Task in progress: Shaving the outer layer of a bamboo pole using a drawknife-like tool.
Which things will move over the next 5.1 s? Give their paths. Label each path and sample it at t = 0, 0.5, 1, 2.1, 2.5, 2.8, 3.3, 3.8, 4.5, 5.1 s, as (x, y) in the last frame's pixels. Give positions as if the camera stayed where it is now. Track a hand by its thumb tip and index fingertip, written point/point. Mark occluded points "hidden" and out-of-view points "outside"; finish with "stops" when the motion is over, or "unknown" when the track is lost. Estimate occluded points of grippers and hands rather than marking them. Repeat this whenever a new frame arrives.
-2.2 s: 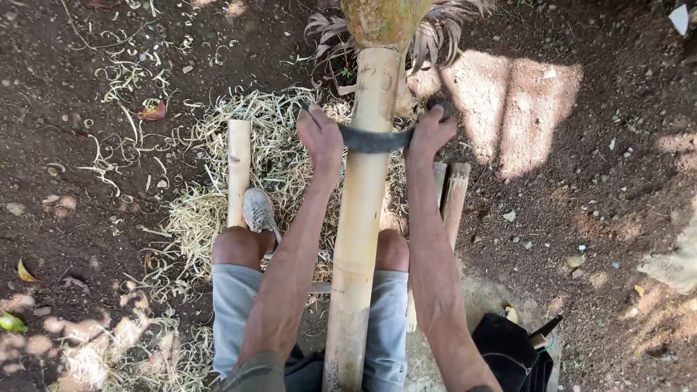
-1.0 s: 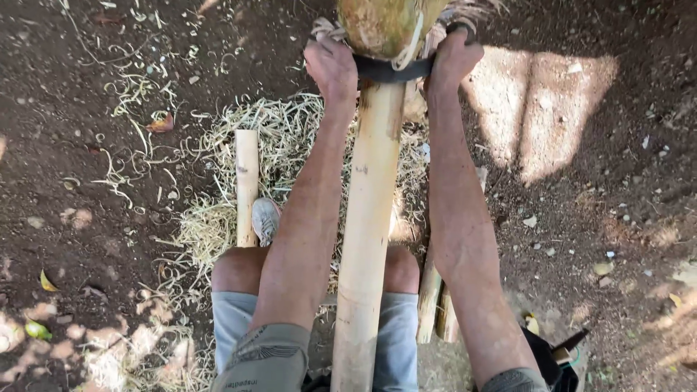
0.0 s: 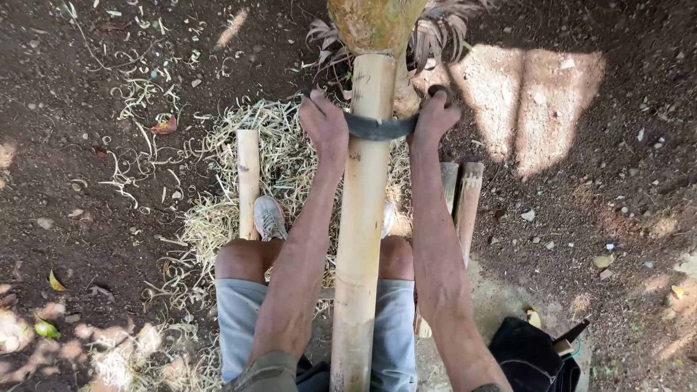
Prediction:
curved sickle knife: (379, 130) (388, 72) (388, 85) (391, 75) (394, 57) (393, 58) (387, 77) (375, 132) (387, 77) (392, 50)
left hand: (318, 92)/(331, 108) (321, 26)/(334, 44) (323, 40)/(335, 58) (329, 24)/(342, 41) (330, 7)/(342, 21) (327, 6)/(338, 23) (325, 31)/(336, 48) (320, 89)/(330, 104) (328, 23)/(339, 38) outside/(341, 13)
right hand: (440, 91)/(433, 93) (450, 34)/(444, 40) (441, 57)/(438, 57) (444, 45)/(437, 45) (446, 25)/(442, 20) (445, 24)/(441, 26) (443, 48)/(436, 49) (421, 105)/(415, 103) (431, 49)/(423, 44) (440, 9)/(430, 13)

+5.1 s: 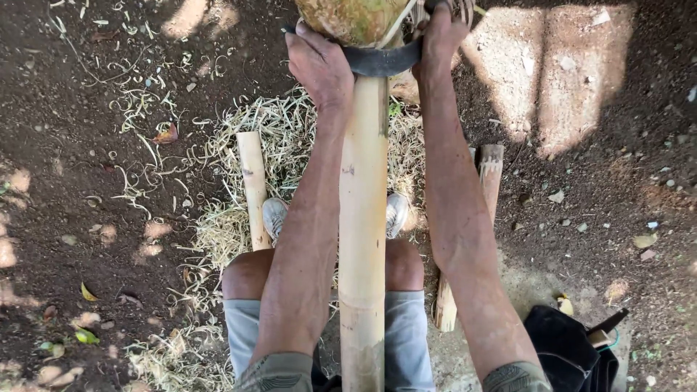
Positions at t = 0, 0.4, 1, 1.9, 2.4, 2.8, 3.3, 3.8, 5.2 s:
curved sickle knife: (383, 62) (373, 160) (373, 119) (380, 82) (372, 258) (402, 299) (416, 291) (383, 228) (381, 80)
long shaved bamboo pole: (363, 221) (363, 221) (363, 221) (363, 221) (363, 221) (365, 253) (373, 248) (380, 231) (380, 231)
left hand: (299, 22)/(318, 33) (304, 126)/(322, 135) (305, 78)/(313, 90) (309, 53)/(324, 65) (336, 284)/(323, 270) outside/(362, 365) outside/(375, 364) (308, 261)/(321, 255) (293, 49)/(312, 63)
right hand: (437, 5)/(426, 11) (424, 115)/(415, 110) (417, 71)/(407, 76) (433, 23)/(422, 22) (424, 198)/(415, 198) (436, 244)/(425, 249) (448, 244)/(436, 245) (456, 189)/(448, 182) (469, 16)/(470, 19)

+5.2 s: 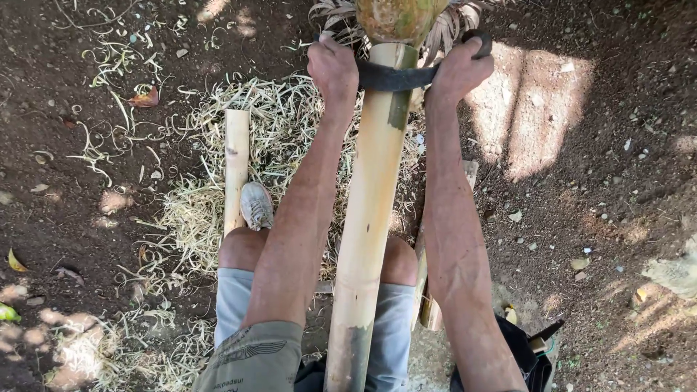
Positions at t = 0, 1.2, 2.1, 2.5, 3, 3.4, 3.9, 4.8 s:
curved sickle knife: (396, 79) (384, 173) (396, 94) (402, 66) (399, 80) (383, 167) (382, 140) (401, 68)
left hand: (326, 35)/(339, 52) (324, 137)/(336, 150) (328, 49)/(343, 69) (333, 21)/(345, 45) (339, 43)/(337, 61) (326, 126)/(337, 136) (319, 99)/(330, 116) (337, 10)/(344, 34)
right hand: (478, 40)/(477, 44) (451, 138)/(448, 136) (468, 56)/(466, 63) (481, 25)/(473, 32) (459, 56)/(456, 57) (443, 136)/(439, 130) (446, 103)/(441, 103) (470, 33)/(463, 37)

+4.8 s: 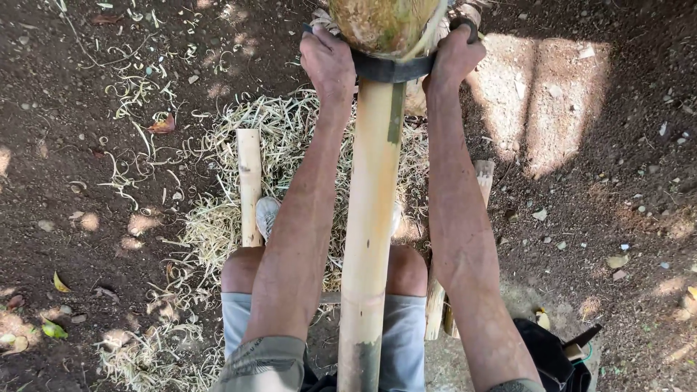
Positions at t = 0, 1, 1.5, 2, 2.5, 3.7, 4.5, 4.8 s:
curved sickle knife: (392, 71) (373, 178) (379, 139) (387, 94) (395, 74) (369, 131) (386, 74) (392, 61)
left hand: (320, 23)/(330, 44) (314, 142)/(325, 153) (316, 99)/(325, 112) (320, 48)/(327, 65) (332, 29)/(340, 44) (312, 93)/(322, 107) (325, 27)/(337, 45) (330, 11)/(340, 22)
right hand: (462, 28)/(456, 32) (434, 136)/(428, 135) (437, 101)/(431, 101) (449, 56)/(440, 57) (447, 31)/(440, 36) (426, 93)/(420, 92) (443, 37)/(433, 39) (452, 20)/(445, 26)

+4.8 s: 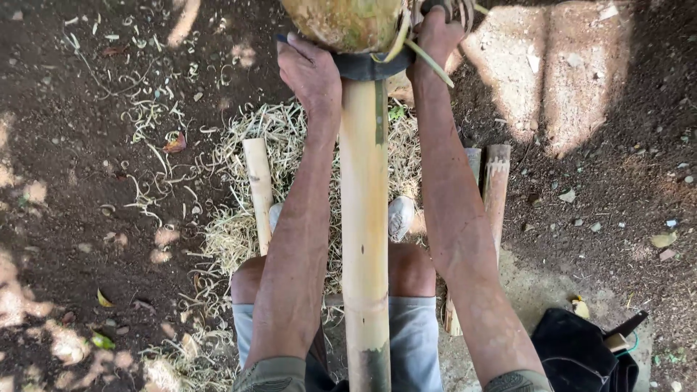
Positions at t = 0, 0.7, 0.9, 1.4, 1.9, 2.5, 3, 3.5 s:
curved sickle knife: (374, 66) (363, 159) (361, 176) (367, 113) (371, 67) (372, 129) (379, 221) (408, 225)
long shaved bamboo pole: (365, 221) (365, 221) (365, 221) (365, 221) (365, 221) (365, 221) (365, 221) (355, 273)
left hand: (292, 29)/(307, 38) (299, 130)/(314, 138) (299, 148)/(311, 158) (298, 83)/(314, 94) (293, 28)/(310, 43) (307, 98)/(318, 109) (321, 244)/(314, 244) (374, 376)/(352, 327)
right hand: (439, 9)/(432, 16) (423, 116)/(417, 111) (420, 129)/(413, 129) (421, 63)/(415, 62) (430, 14)/(424, 17) (424, 81)/(418, 79) (445, 188)/(440, 183) (470, 229)/(461, 220)

